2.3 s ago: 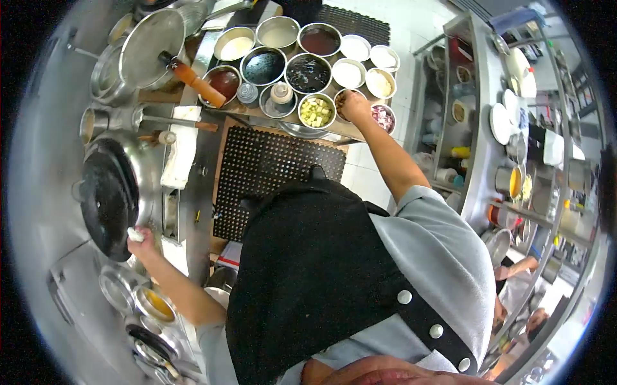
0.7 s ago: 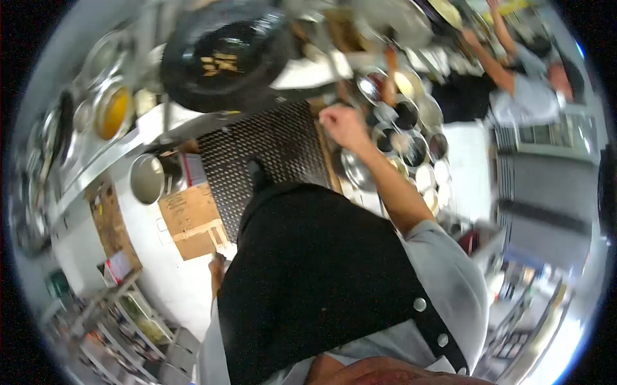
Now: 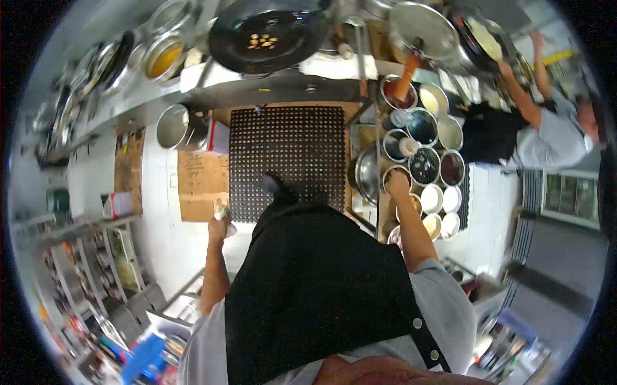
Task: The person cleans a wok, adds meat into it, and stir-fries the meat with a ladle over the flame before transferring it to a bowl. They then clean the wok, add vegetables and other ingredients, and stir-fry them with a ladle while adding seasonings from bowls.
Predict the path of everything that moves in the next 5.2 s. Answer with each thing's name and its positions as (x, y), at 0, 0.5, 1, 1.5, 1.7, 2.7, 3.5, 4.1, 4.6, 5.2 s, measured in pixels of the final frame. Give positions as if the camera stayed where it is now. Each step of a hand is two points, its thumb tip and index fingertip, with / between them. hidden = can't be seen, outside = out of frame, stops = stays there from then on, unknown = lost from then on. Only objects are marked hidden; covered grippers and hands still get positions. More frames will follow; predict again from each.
small white cloth: (224, 216) (252, 280) (221, 332) (230, 380) (226, 383) (264, 367) (232, 350) (165, 243) (193, 29) outside
steel bowl of mixed vegetables: hidden hidden outside outside outside (259, 353) (223, 334) (168, 217) (211, 29) outside
steel bowl of golden fried pieces: hidden hidden (204, 359) (204, 359) (204, 359) (204, 359) (183, 302) (242, 30) outside outside
left hand: (230, 217)/(227, 211) (254, 274)/(252, 277) (218, 331)/(219, 330) (224, 381)/(226, 379) (221, 384)/(223, 383) (257, 365)/(256, 365) (225, 347)/(223, 346) (166, 236)/(160, 225) (197, 40)/(187, 31) outside
right hand: (390, 175)/(390, 173) (340, 104)/(339, 102) (223, 5)/(227, 2) (120, 106)/(135, 87) (87, 186)/(91, 165) (196, 352)/(196, 349) (177, 290)/(181, 288) (276, 29)/(278, 32) outside (312, 1)/outside

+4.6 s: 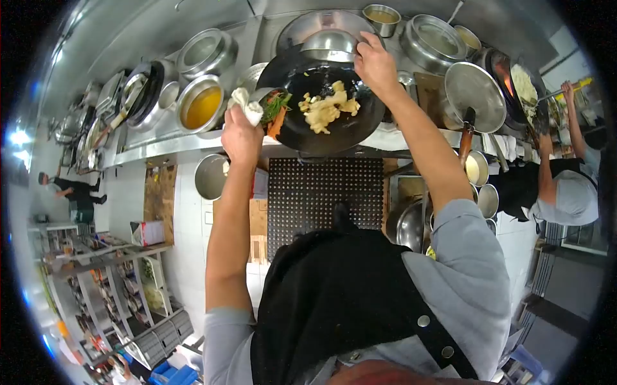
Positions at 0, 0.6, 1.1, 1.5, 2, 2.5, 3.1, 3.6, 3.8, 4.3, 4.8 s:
small white cloth: (246, 106) (242, 48) (207, 139) (215, 307) outside outside (221, 367) (220, 294) (229, 291) (253, 304) (234, 325)
steel bowl of mixed vegetables: (270, 111) (264, 30) (241, 119) (227, 291) (264, 381) outside hidden hidden hidden hidden hidden
steel bowl of golden fried pieces: (331, 48) (350, 64) (296, 91) (235, 301) outside outside hidden hidden hidden hidden hidden
steel bowl of pale strips and carrot: (212, 378) (212, 378) (212, 378) (212, 378) (212, 378) (209, 383) (218, 310) (304, 121) (303, 89) (315, 103) (236, 201)
left hand: (253, 121)/(240, 108) (242, 58)/(233, 37) (227, 143)/(219, 133) (223, 310)/(215, 307) outside outside (217, 364)/(215, 362) (226, 294)/(221, 289) (235, 291)/(228, 288) (261, 305)/(254, 304) (240, 325)/(239, 321)
right hand: (360, 55)/(362, 53) (383, 86)/(387, 83) (318, 102)/(320, 99) (234, 288)/(232, 287) (214, 379)/(216, 374) (203, 380)/(206, 375) (220, 302)/(222, 299) (307, 97)/(314, 92) (307, 70)/(311, 64) (334, 98)/(334, 93) (261, 196)/(263, 194)

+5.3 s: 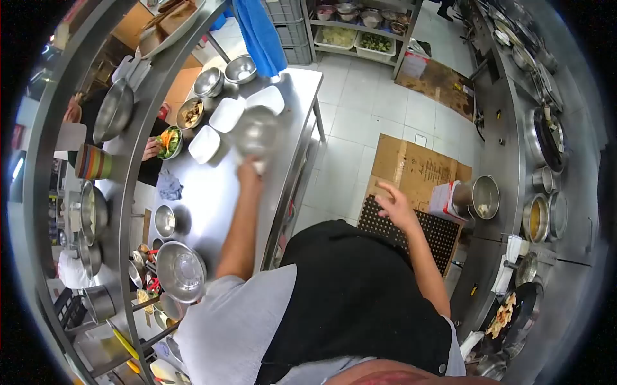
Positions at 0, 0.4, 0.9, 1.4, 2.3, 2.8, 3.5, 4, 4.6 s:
small white cloth: (255, 166) (222, 88) (234, 90) (383, 204) (501, 318) (521, 311) (488, 336) (489, 336) (503, 319)
long steel ladle with wooden handle: (469, 361) (469, 361) (469, 361) (469, 361) outside outside outside outside outside
steel bowl of pale strips and carrot: (255, 133) (215, 68) (235, 71) hidden hidden hidden hidden hidden hidden
left hand: (255, 153)/(256, 153) (218, 79)/(217, 82) (230, 81)/(234, 85) (395, 207)/(393, 202) (505, 320)/(504, 320) (523, 315)/(520, 316) (487, 342)/(485, 341) (486, 343)/(485, 340) (504, 325)/(500, 323)
right hand: (379, 194)/(379, 183) (415, 266)/(417, 266) (420, 307)/(415, 310) (420, 331)/(418, 332) (464, 381)/(462, 384) outside outside outside outside/(468, 384)

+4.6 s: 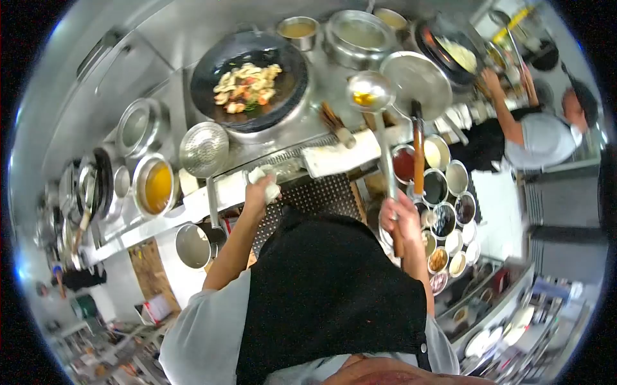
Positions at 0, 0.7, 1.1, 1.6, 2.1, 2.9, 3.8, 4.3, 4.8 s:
black wok: (249, 82) (244, 84) (244, 111) (258, 138) (270, 147) stops
small white cloth: (264, 183) (236, 130) (238, 179) (266, 208) (321, 225) (419, 274) (443, 284) (419, 291) (415, 289)
long steel ladle with wooden handle: (385, 154) (285, 127) (281, 121) (326, 151) (313, 222) (416, 258) (439, 279) (417, 284) (412, 281)
small metal spoon: hidden hidden hidden hidden hidden (482, 267) (484, 264) (469, 250) (459, 252)
left hand: (269, 172)/(272, 175) (239, 119)/(240, 120) (241, 167)/(241, 166) (270, 196)/(273, 198) (320, 214)/(332, 213) (423, 280)/(417, 270) (447, 286)/(443, 283) (423, 295)/(418, 289) (418, 291)/(414, 287)
right hand: (390, 199)/(385, 183) (314, 168)/(316, 143) (310, 163)/(307, 136) (346, 200)/(347, 179) (337, 269)/(329, 262) (484, 272)/(484, 269) (491, 278)/(489, 274) (479, 254)/(475, 253) (470, 257)/(466, 255)

